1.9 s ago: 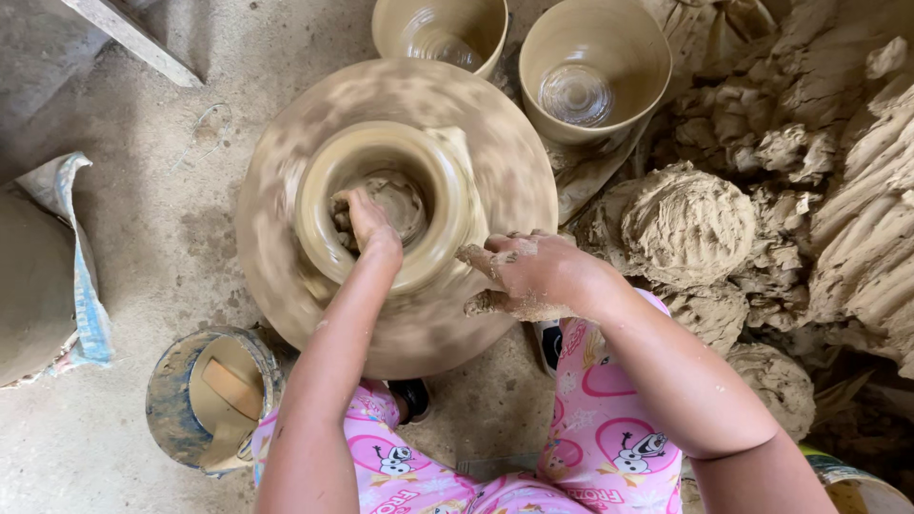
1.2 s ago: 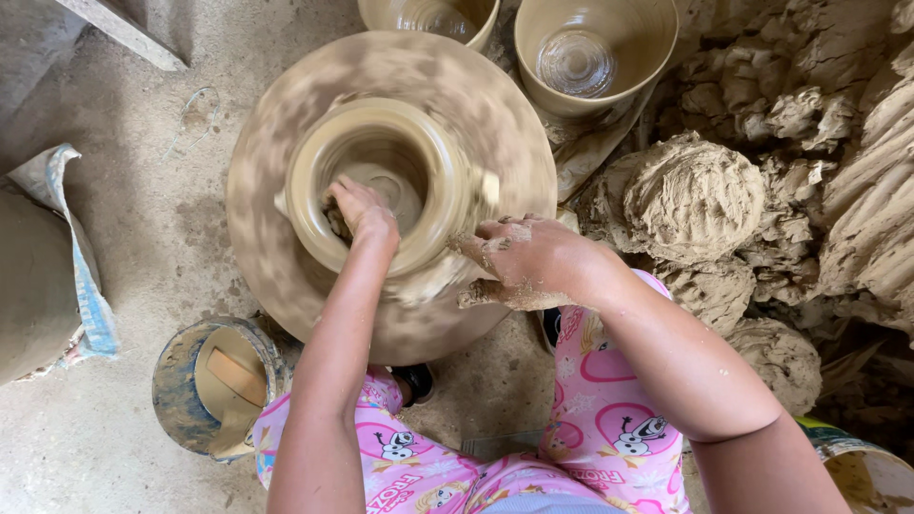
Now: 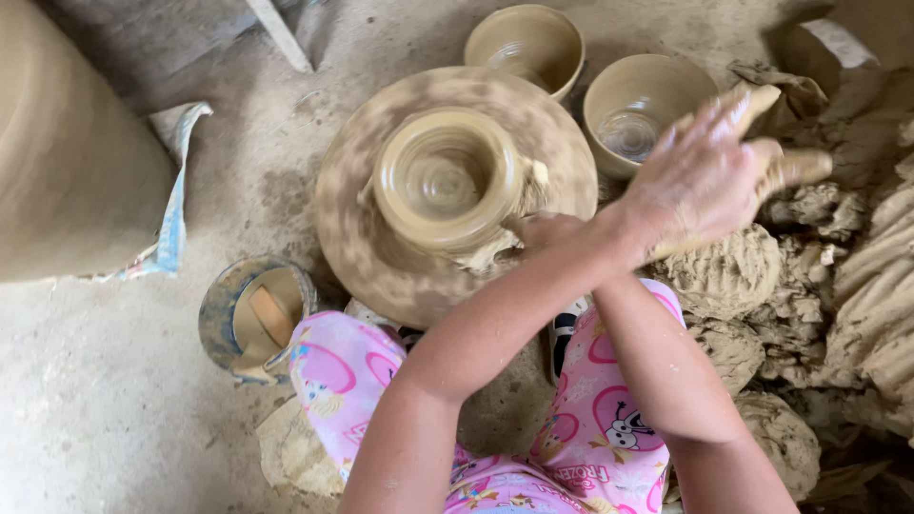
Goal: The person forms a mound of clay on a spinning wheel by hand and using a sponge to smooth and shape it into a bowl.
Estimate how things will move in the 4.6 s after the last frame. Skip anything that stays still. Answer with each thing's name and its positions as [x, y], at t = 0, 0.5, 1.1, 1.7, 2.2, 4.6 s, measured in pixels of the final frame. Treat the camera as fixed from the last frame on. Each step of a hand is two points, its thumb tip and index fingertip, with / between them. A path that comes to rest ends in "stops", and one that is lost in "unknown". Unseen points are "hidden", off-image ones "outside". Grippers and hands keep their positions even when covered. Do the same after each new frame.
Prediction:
clay-soaked blue smoothing cloth: [254, 360] [254, 360] [254, 360] [277, 327] [274, 330] hidden
left hand: [806, 147]/[759, 145] [281, 241]/[277, 239] [334, 294]/[334, 302] [338, 304]/[336, 305] [331, 315]/[331, 315] [315, 304]/[301, 294]
right hand: [501, 265]/[499, 221] [555, 244]/[560, 203] [637, 246]/[618, 209] [639, 233]/[623, 197] [618, 224]/[605, 190] unknown

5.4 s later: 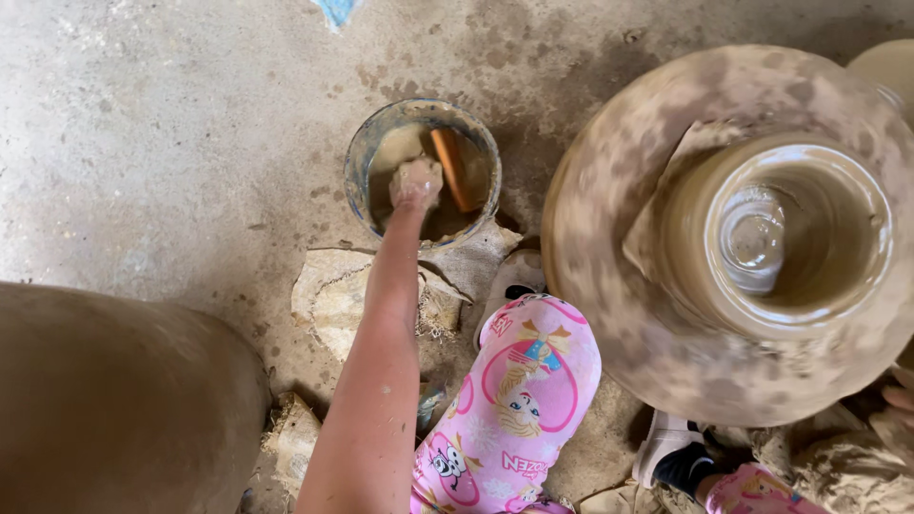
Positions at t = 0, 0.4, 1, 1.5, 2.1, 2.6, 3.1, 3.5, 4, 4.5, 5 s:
round pottery wheel: [735, 236] [735, 236] [735, 236] [735, 236] [735, 236] [735, 236] [735, 236] [735, 236] [715, 238] [686, 232] [742, 240]
wet clay bowl: [778, 236] [778, 236] [778, 236] [778, 236] [778, 236] [778, 236] [778, 236] [778, 236] [686, 223] [686, 215] [700, 220]
clay-soaked blue smoothing cloth: [416, 178] [423, 166] [462, 128] [458, 138] [473, 152] [619, 157] [861, 224] [750, 190] [701, 194] [669, 172] [687, 171]
left hand: [432, 167]/[428, 169] [430, 156]/[427, 156] [436, 167]/[431, 160] [461, 205]/[466, 204] [471, 208]/[476, 194] [464, 150]/[462, 138] outside [802, 99]/[791, 51] [693, 193]/[736, 136] [660, 183]/[676, 117] [680, 185]/[694, 121]

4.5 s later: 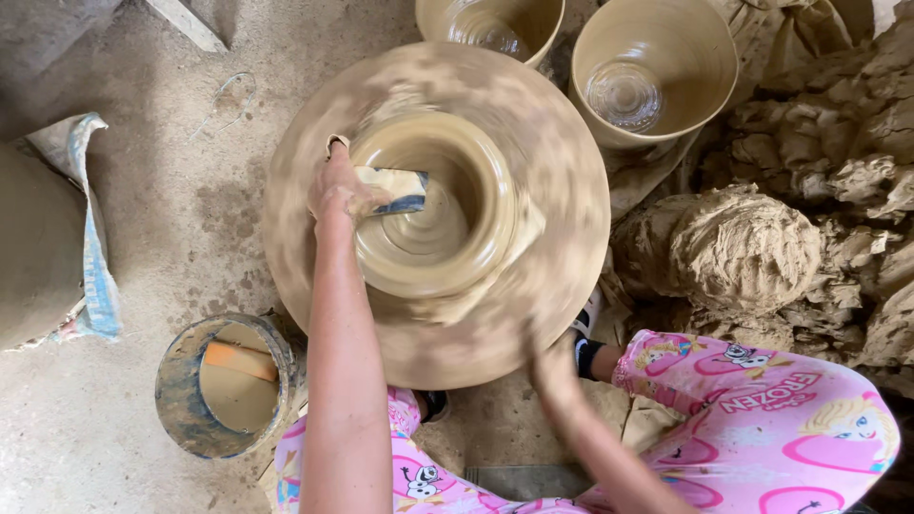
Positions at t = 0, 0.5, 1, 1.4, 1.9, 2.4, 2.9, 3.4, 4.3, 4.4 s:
round pottery wheel: [436, 216] [430, 219] [429, 217] [422, 214] [425, 224] [427, 216] [422, 222] [411, 229] [422, 229] [422, 228]
right hand: [531, 320]/[550, 306] [562, 86]/[571, 76] [491, 387]/[475, 362] [582, 174]/[566, 183] [538, 160]/[537, 135] [476, 431]/[468, 408] [595, 149]/[592, 157] [540, 215]/[529, 184] [562, 124]/[571, 99] [581, 93]/[585, 92]

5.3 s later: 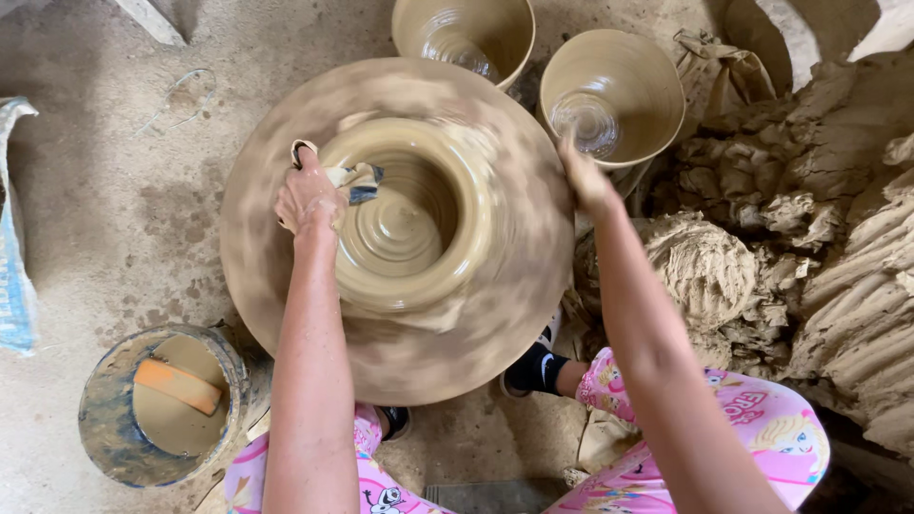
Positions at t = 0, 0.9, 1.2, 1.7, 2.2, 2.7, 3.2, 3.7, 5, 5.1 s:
left hand: [343, 191]/[306, 158] [337, 189]/[304, 162] [330, 178]/[309, 158] [318, 171]/[301, 160] stops
right hand: [562, 145]/[572, 154] [567, 182]/[562, 194] [462, 425]/[446, 404] [570, 169]/[553, 183] [528, 228]/[509, 215] [505, 337]/[512, 325] [533, 112]/[529, 113] [457, 422]/[458, 401] [541, 115]/[537, 117] [551, 89]/[550, 105]

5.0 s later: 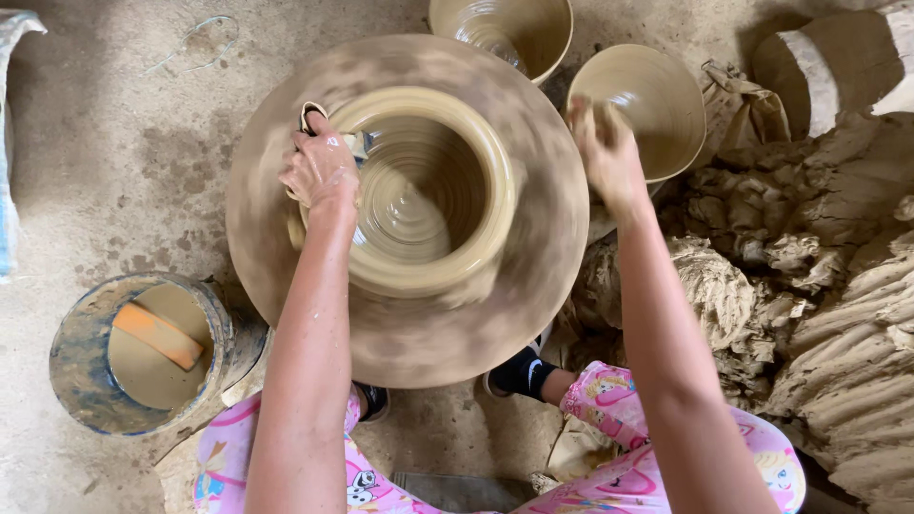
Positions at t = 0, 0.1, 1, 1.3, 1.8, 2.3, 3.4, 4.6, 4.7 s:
clay-soaked blue smoothing cloth: [354, 144] [355, 144] [346, 138] [350, 138] [339, 140] [343, 136] [332, 133] [324, 122] [323, 120]
left hand: [329, 144]/[311, 130] [328, 141]/[310, 128] [321, 137]/[304, 128] [325, 136]/[307, 124] [318, 140]/[299, 131] [320, 135]/[302, 125] [310, 131]/[291, 124] [309, 134]/[284, 122] [309, 133]/[283, 119]
right hand: [578, 121]/[571, 121] [588, 94]/[582, 111] [601, 101]/[584, 113] [470, 383]/[470, 374] [576, 88]/[574, 95] [438, 421]/[435, 403] [530, 285]/[519, 269] [601, 146]/[577, 174] [538, 284]/[520, 302]

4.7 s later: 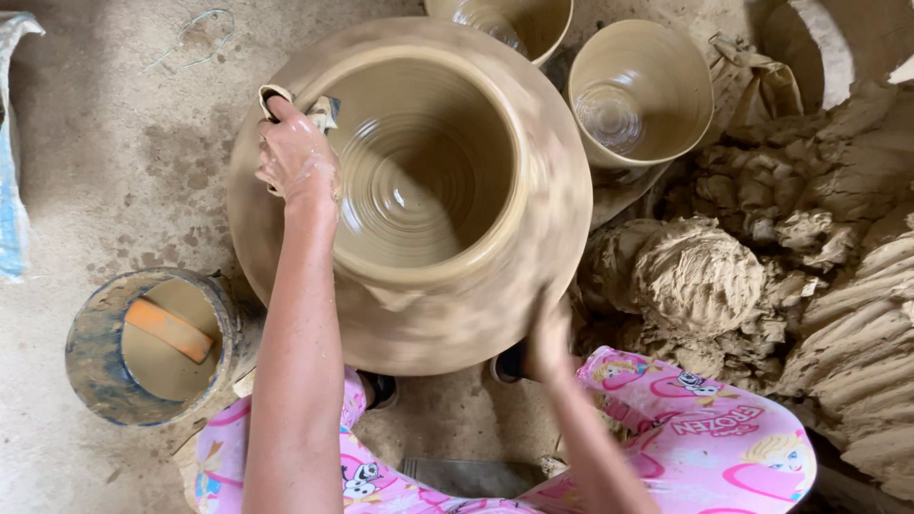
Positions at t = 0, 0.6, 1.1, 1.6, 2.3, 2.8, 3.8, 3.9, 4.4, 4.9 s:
round pottery wheel: [410, 197] [418, 199] [424, 190] [429, 184] [428, 180] [439, 183] [452, 187] [456, 193] [447, 255] [412, 209]
wet clay bowl: [408, 166] [416, 166] [421, 158] [414, 153] [415, 152] [431, 150] [436, 151] [437, 152] [413, 160] [413, 160]
clay-soaked blue smoothing cloth: [318, 114] [316, 115] [316, 111] [300, 112] [315, 168] [333, 163] [335, 162] [332, 168] [52, 327] [164, 434]
left hand: [305, 127]/[279, 114] [302, 132]/[278, 118] [311, 138]/[288, 129] [296, 136]/[270, 131] [292, 131]/[267, 146] [311, 142]/[278, 135] [311, 143]/[278, 149] [308, 146]/[276, 161] [20, 301]/outside [200, 394]/[173, 381]
right hand: [540, 276]/[523, 294] [603, 117]/[590, 116] [447, 395]/[441, 379] [448, 438]/[433, 394] [458, 431]/[430, 395] [448, 432]/[432, 391] [461, 440]/[434, 396] [462, 448]/[442, 399] [571, 410]/[561, 357] [615, 195]/[611, 179]

